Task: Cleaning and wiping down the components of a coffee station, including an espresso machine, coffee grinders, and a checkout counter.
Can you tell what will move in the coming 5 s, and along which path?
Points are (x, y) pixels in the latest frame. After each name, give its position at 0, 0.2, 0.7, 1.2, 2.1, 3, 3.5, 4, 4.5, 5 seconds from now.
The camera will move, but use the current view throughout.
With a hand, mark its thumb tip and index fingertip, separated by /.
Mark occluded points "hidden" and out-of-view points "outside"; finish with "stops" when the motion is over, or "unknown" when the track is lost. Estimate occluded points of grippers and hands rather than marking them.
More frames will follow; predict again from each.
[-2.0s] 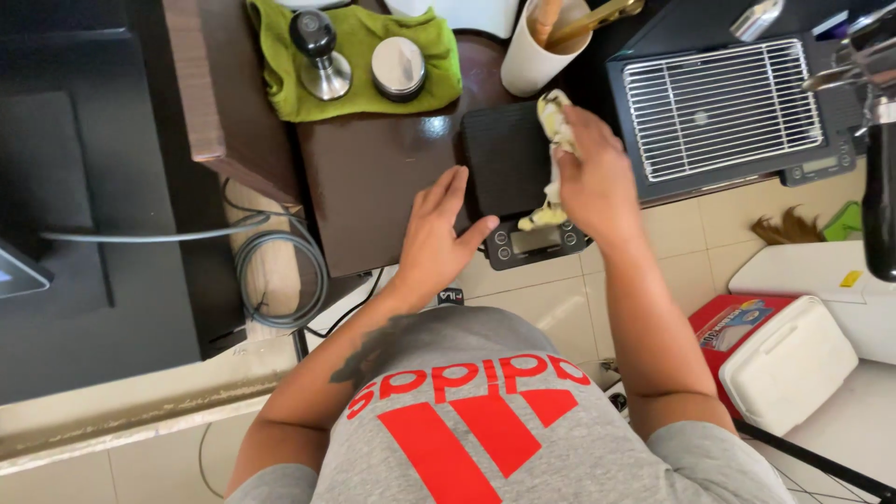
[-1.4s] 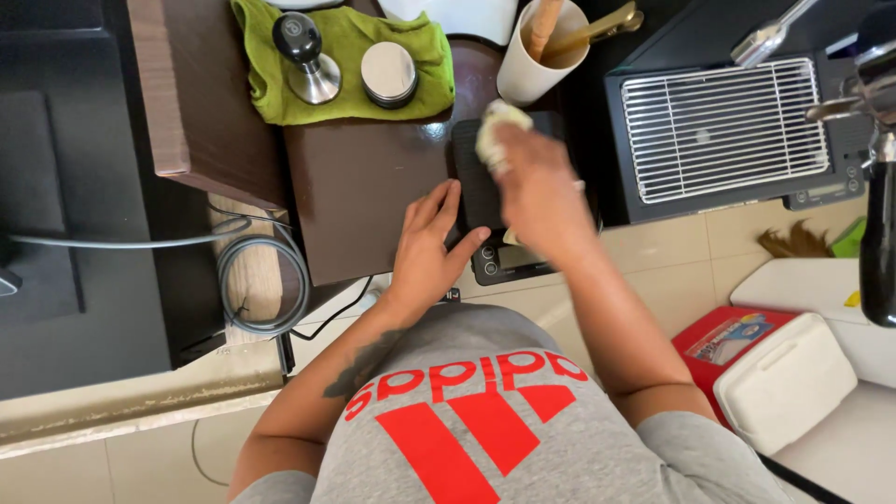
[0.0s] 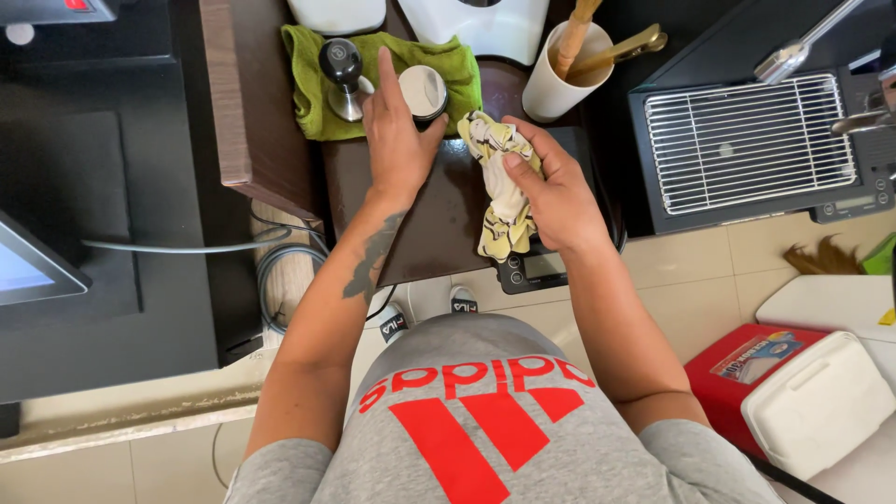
yellow and white patterned cloth: (501, 185) (500, 183) (509, 175) (455, 121) (455, 124) (532, 216) (538, 221) (582, 271) (611, 282) (597, 243)
round silver and black coffee distributor: (423, 95) (424, 95) (409, 90) (409, 90) (409, 90) (419, 82) (419, 80) (522, 127) (562, 144) (534, 106)
left hand: (442, 120)/(379, 49) (445, 122)/(384, 47) (433, 123)/(385, 59) (347, 114)/(313, 98) (368, 126)/(299, 103) (438, 110)/(371, 32) (444, 104)/(370, 38) (533, 169)/(497, 55) (563, 180)/(559, 97) (533, 133)/(537, 84)
right hand: (506, 156)/(501, 124) (504, 155)/(499, 123) (529, 119)/(508, 109) (448, 83)/(439, 83) (443, 78)/(444, 68) (543, 176)/(523, 151) (548, 182)/(527, 159) (576, 252)/(550, 217) (615, 261)/(584, 227) (619, 205)/(587, 177)

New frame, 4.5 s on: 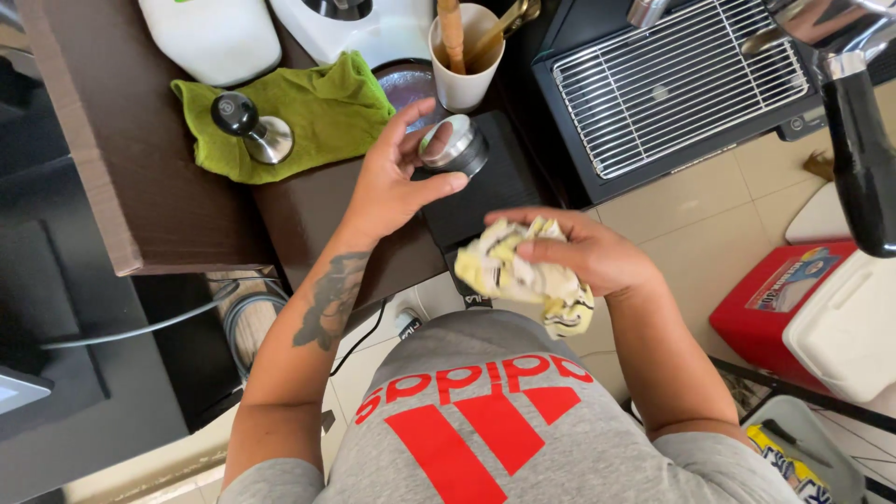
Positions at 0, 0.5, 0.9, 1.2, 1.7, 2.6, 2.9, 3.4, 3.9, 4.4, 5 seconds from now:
yellow and white patterned cloth: (526, 272) (501, 237) (480, 238) (485, 252) (527, 289) (469, 271) (409, 303) (427, 292) (419, 254) (353, 237) (368, 144)
black-handled steel tamper: (252, 127) (252, 127) (252, 127) (252, 127) (252, 127) (252, 127) (264, 130) (274, 130) (296, 132) (305, 167) (297, 236)
round silver and black coffee distributor: (454, 147) (406, 122) (444, 144) (448, 152) stops
left hand: (457, 184)/(431, 105) (403, 151)/(401, 102) (450, 180)/(432, 118) (462, 192)/(436, 123) (464, 191)/(434, 127) (331, 170)/(289, 146) (283, 147)/(222, 136) (280, 135)/(240, 123) (276, 137)/(292, 134) (294, 176)/(304, 174) (280, 250)/(272, 237)
right hand: (519, 251)/(491, 223) (506, 197)/(477, 175) (478, 202)/(460, 162) (480, 219)/(460, 184) (530, 289)/(494, 242) (463, 253)/(434, 216) (404, 286)/(374, 252) (423, 277)/(396, 244) (414, 222)/(395, 189) (340, 214)/(331, 176) (296, 183)/(293, 150)

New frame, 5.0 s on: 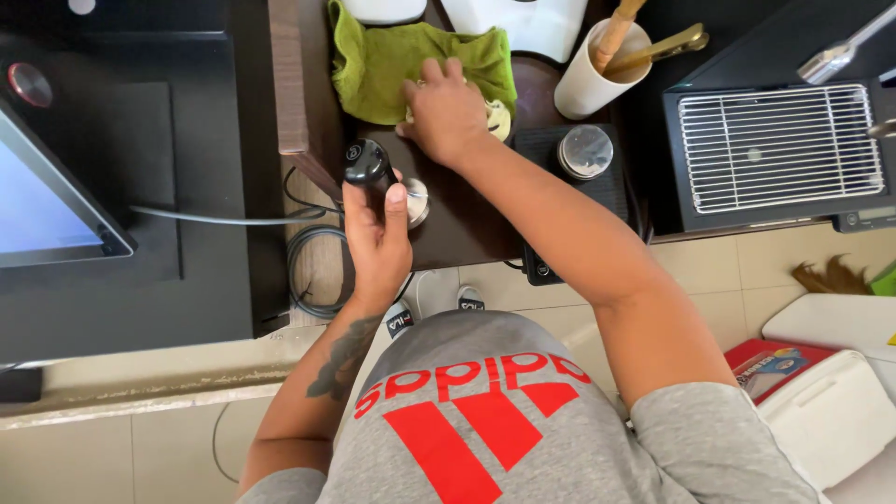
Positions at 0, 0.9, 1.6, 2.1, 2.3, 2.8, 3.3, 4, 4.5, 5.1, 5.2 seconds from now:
yellow and white patterned cloth: (486, 118) (490, 275) (562, 250) (512, 153) (478, 243) (467, 132) (376, 87) (406, 123) (390, 86) (440, 114) (422, 126)
folded green towel: (420, 70) (418, 275) (479, 227) (393, 104) (417, 216) (402, 247) stops
black-handled steel tamper: (386, 182) (350, 168) (305, 158) (324, 218) (321, 222) (381, 197) (376, 202) (381, 200) (382, 201) (377, 196) (376, 194)
left hand: (399, 189)/(392, 174) (373, 185)/(360, 169) (339, 179)/(318, 158) (346, 236)/(326, 205) (343, 239)/(323, 210) (397, 205)/(381, 195) (393, 210)/(377, 197) (397, 208)/(382, 195) (398, 209)/(383, 194) (395, 206)/(378, 192) (394, 203)/(377, 189)
right hand: (402, 130)/(411, 98) (438, 317)/(423, 310) (518, 200)/(523, 210) (427, 168)/(419, 154) (415, 276)/(415, 267) (433, 97)/(439, 45) (406, 119)/(346, 89) (423, 161)/(380, 134) (408, 133)/(352, 85) (451, 156)/(423, 97) (442, 169)/(400, 118)

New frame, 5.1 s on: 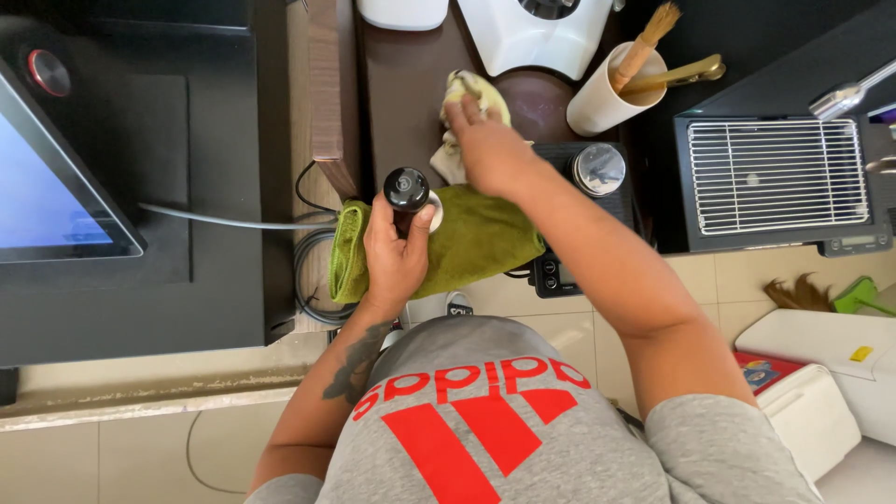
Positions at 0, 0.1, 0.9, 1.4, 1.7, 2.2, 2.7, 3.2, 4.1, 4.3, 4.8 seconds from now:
yellow and white patterned cloth: (470, 119) (453, 130) (433, 131) (427, 99) (434, 105) (453, 137) (464, 114) (443, 116) (547, 202) (557, 187) (578, 148)
black-handled steel tamper: (412, 197) (412, 195) (415, 216) (417, 220) (416, 217) (422, 214) (426, 215) (425, 212) (494, 160) (517, 143) (551, 102)
left hand: (430, 208)/(413, 193) (430, 205)/(413, 190) (430, 227)/(408, 199) (431, 230)/(414, 205) (432, 226)/(412, 199) (437, 225)/(417, 199) (441, 225)/(419, 197) (441, 222)/(420, 200) (486, 180)/(478, 136) (516, 172)/(506, 125) (471, 238)/(454, 180)
right hand: (478, 161)/(454, 101) (469, 173)/(431, 119) (432, 171)/(394, 113) (429, 148)/(391, 83) (441, 148)/(421, 77) (454, 194)/(433, 129) (453, 162)/(440, 94) (446, 149)/(407, 104) (496, 199)/(478, 123) (528, 167)/(523, 120) (552, 113)/(561, 71)

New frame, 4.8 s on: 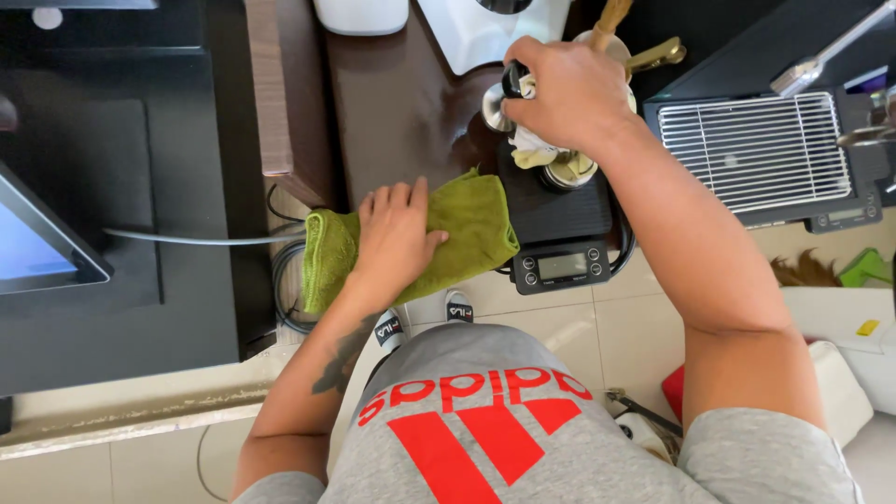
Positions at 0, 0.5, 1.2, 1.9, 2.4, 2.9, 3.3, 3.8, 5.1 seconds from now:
yellow and white patterned cloth: (539, 140) (547, 143) (557, 164) (541, 170) (547, 169) (553, 166) (562, 165) (563, 174) (566, 178)
folded green towel: (412, 242) (410, 182) (411, 137) (406, 110) (408, 89) (423, 95) (424, 141) (424, 102) (423, 104)
black-handled steel tamper: (508, 95) (520, 82) (525, 100) (508, 114) (519, 111) (527, 100) (537, 96) (541, 107) (542, 112)
left hand: (441, 236)/(420, 179) (424, 146)/(414, 130) (413, 192)/(417, 103) (409, 149)/(439, 97) (471, 123)/(469, 81) (409, 128)/(422, 106) (431, 107)/(400, 109) (388, 69)/(401, 55) (365, 72)/(360, 52)
right hand: (510, 106)/(516, 63) (520, 102)/(535, 48) (527, 128)/(541, 59) (511, 134)/(526, 75) (520, 135)/(537, 74) (527, 119)/(547, 55) (545, 117)/(562, 45) (540, 121)/(564, 57) (551, 135)/(560, 70)

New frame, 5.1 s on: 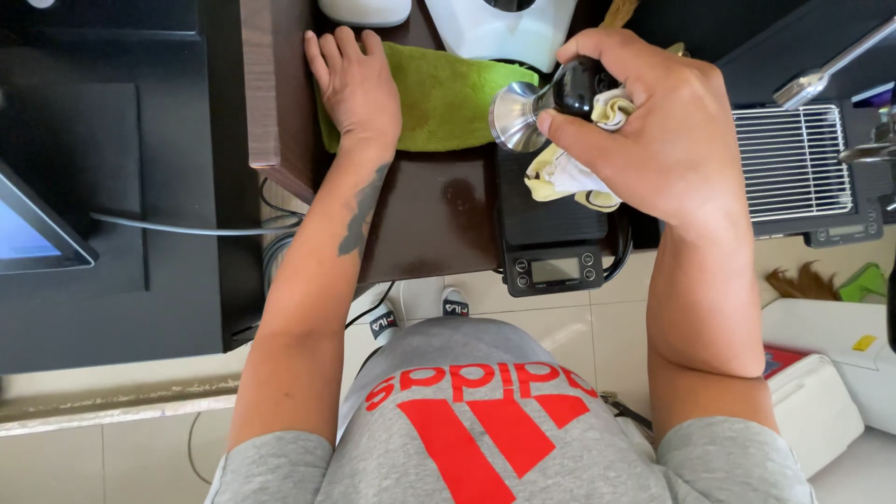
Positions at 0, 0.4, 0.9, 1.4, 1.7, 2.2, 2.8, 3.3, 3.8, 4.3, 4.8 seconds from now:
yellow and white patterned cloth: (571, 168) (578, 170) (540, 188) (537, 195) (546, 192) (569, 171) (444, 110) (422, 106) (420, 70) stops
black-handled steel tamper: (549, 102) (554, 103) (510, 130) (511, 136) (522, 132) (550, 104) (400, 65) (365, 74) (374, 74) stops
left hand: (367, 64)/(362, 44) (389, 152)/(366, 113) (384, 134)/(360, 100) (387, 90)/(370, 39) (363, 77)/(344, 38) (482, 137)/(483, 101) (424, 154)/(378, 108) (417, 181)/(379, 131) (412, 181)/(374, 131) stops
right hand: (558, 125)/(569, 59) (563, 129)/(582, 65) (507, 145)/(522, 85) (513, 150)/(529, 91) (522, 152)/(537, 94) (560, 119)/(573, 68) (403, 71)/(404, 18) (372, 88)/(362, 30) (377, 29)/(355, 18) (356, 56)/(346, 34) (360, 37)/(345, 18)

